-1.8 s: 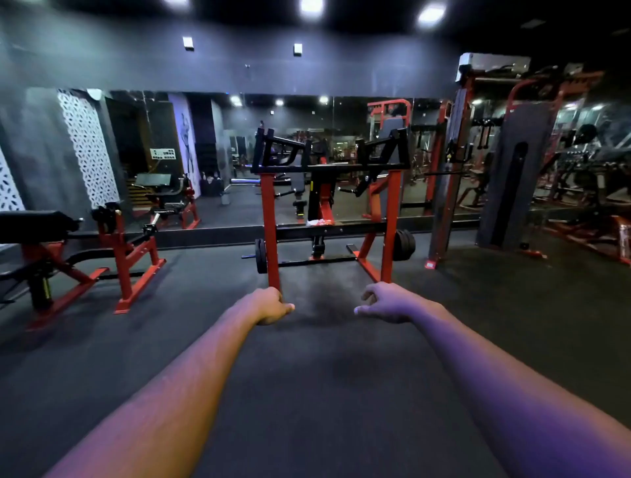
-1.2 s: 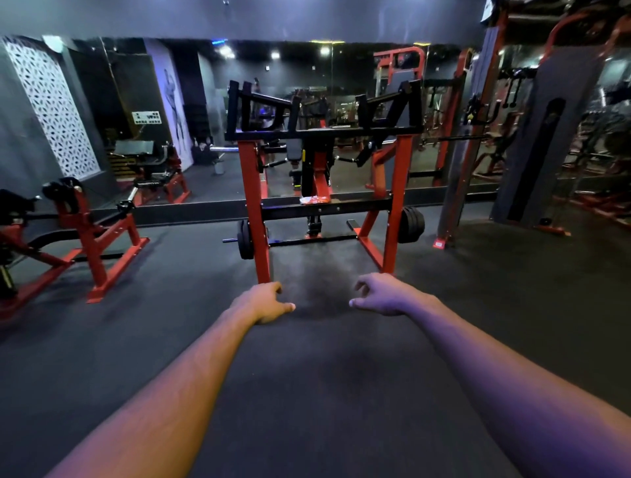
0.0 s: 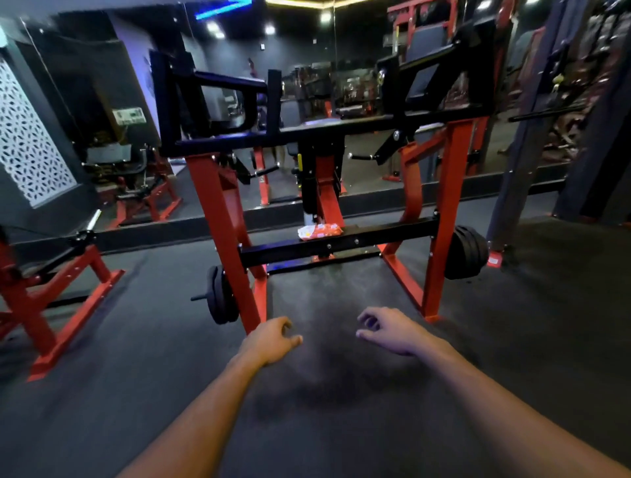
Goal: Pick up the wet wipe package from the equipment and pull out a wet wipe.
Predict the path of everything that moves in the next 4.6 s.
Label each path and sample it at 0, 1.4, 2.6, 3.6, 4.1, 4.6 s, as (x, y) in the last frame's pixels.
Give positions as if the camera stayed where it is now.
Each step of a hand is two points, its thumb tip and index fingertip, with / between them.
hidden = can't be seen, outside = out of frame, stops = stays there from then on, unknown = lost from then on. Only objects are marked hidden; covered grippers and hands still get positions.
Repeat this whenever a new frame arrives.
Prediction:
left hand: (302, 338)/(291, 329) (309, 235)/(306, 233) (311, 235)/(307, 234) (312, 233)/(308, 233) (312, 234)/(308, 234) (312, 238)/(318, 227)
right hand: (356, 334)/(360, 324) (331, 221)/(331, 221) (323, 226)/(323, 227) (316, 212)/(318, 211) (319, 216)/(316, 214) (323, 223)/(323, 222)

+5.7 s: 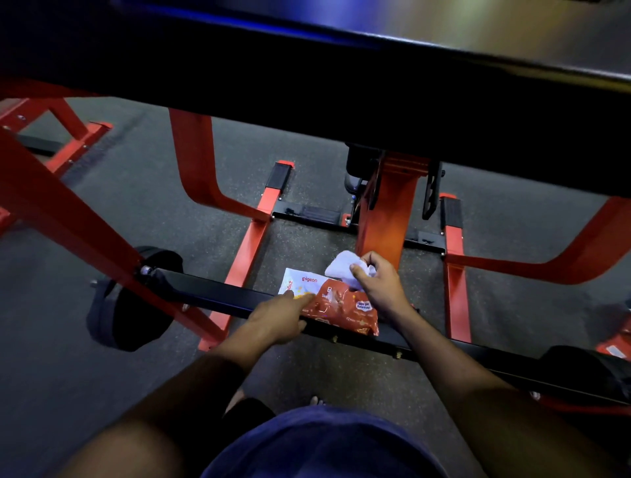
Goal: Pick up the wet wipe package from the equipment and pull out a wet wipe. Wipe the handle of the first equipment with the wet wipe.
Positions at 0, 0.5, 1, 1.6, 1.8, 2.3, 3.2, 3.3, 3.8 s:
white wet wipe: (347, 268) (293, 286) (110, 342) outside outside outside outside outside outside
left hand: (302, 319)/(312, 293) (233, 313)/(234, 303) (37, 397)/(41, 387) outside outside outside outside outside outside
right hand: (353, 267)/(362, 273) (301, 292)/(292, 266) (108, 339)/(87, 336) outside outside outside outside outside outside

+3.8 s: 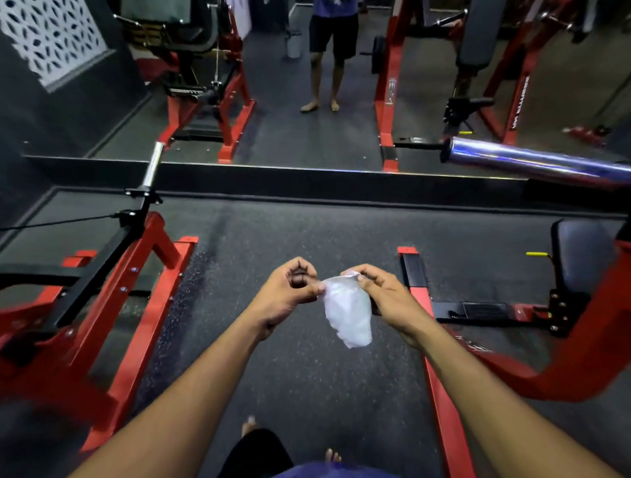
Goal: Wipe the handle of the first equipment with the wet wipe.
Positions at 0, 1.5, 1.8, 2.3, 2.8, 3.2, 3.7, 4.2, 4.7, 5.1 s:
white wet wipe: (347, 309) (408, 127) (431, 116) (470, 111) (538, 103) (606, 81) outside outside outside outside
left hand: (323, 285)/(314, 277) (406, 116)/(408, 115) (436, 101)/(441, 103) (467, 103)/(483, 98) (535, 96)/(565, 84) (610, 72)/outside outside outside outside outside
right hand: (355, 273)/(342, 277) (412, 136)/(414, 130) (437, 122)/(440, 119) (473, 116)/(485, 112) (546, 110)/(557, 107) (616, 92)/outside outside outside outside outside

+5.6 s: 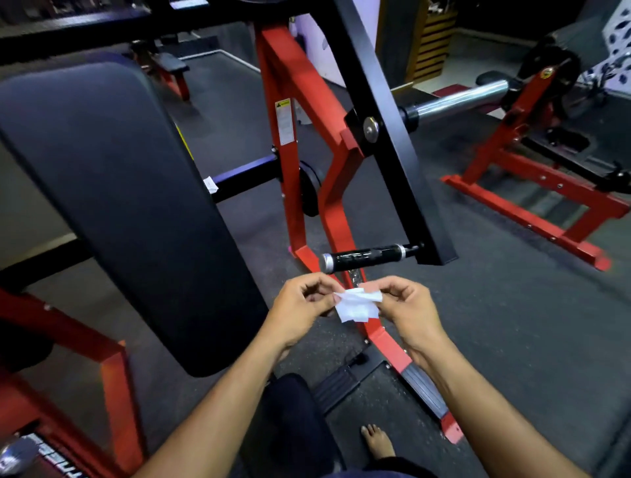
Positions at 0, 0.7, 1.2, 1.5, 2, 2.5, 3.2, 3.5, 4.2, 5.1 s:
white wet wipe: (357, 305) (381, 299) (401, 249) (401, 250) (382, 249) (364, 252) (356, 252) (370, 242) (343, 254) (387, 275)
left hand: (337, 300)/(340, 297) (325, 289)/(343, 274) (332, 264)/(331, 253) (332, 262)/(332, 252) (330, 262)/(334, 254) (321, 271)/(324, 256) (316, 276)/(324, 261) (317, 280)/(326, 260) (317, 283)/(325, 262) (323, 265)/(329, 242)
right hand: (367, 300)/(363, 293) (388, 304)/(384, 297) (398, 254)/(397, 245) (398, 252)/(395, 243) (389, 247)/(382, 244) (363, 256)/(357, 250) (354, 255)/(349, 253) (378, 239)/(370, 233) (353, 247)/(342, 247) (397, 280)/(390, 278)

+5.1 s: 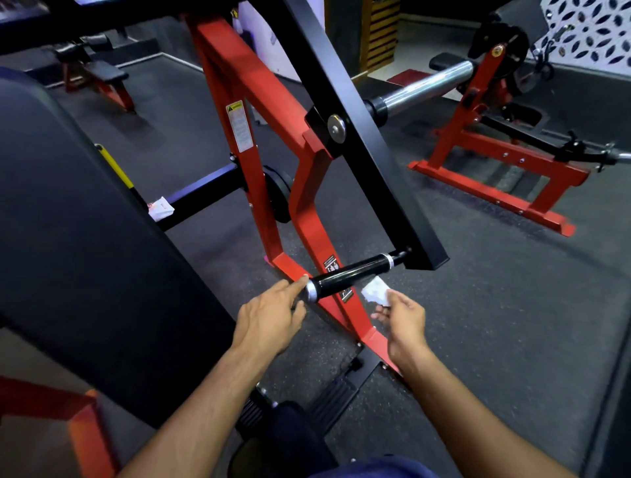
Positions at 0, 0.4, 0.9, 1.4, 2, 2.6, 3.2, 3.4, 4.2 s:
white wet wipe: (377, 291) (361, 288) (363, 286) (382, 250) hidden hidden hidden hidden (346, 269)
left hand: (304, 296)/(308, 266) (299, 301)/(307, 267) (295, 305)/(306, 267) (293, 306)/(305, 267) (293, 308)/(305, 267) (292, 309)/(307, 266) (303, 320)/(306, 289) (301, 317)/(304, 289) (302, 302)/(306, 287)
right hand: (388, 296)/(381, 293) (364, 287)/(360, 286) (357, 291)/(359, 288) (388, 253)/(378, 248) (370, 255)/(368, 268) (356, 256)/(368, 266) (348, 259)/(354, 261) (337, 267)/(336, 276) (357, 275)/(346, 265)

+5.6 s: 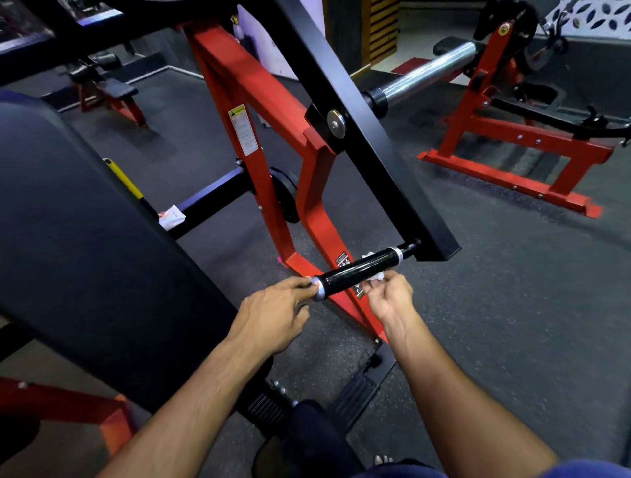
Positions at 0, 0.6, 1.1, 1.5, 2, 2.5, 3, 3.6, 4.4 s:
white wet wipe: (374, 273) (338, 296) (345, 264) (347, 265) (349, 266) (351, 266) (396, 253) (349, 289) (353, 291)
left hand: (306, 300)/(323, 276) (305, 312)/(313, 295) (279, 312)/(287, 303) (259, 317)/(268, 308) (283, 312)/(289, 296) (315, 293)/(320, 274) (321, 285)/(316, 283) (321, 286)/(318, 282) (293, 298)/(321, 277)
right hand: (376, 280)/(375, 267) (335, 298)/(333, 282) (351, 265)/(339, 257) (312, 294)/(299, 289) (328, 282)/(316, 272) (349, 274)/(341, 264) (394, 258)/(392, 245) (350, 287)/(353, 281) (355, 289)/(353, 284)

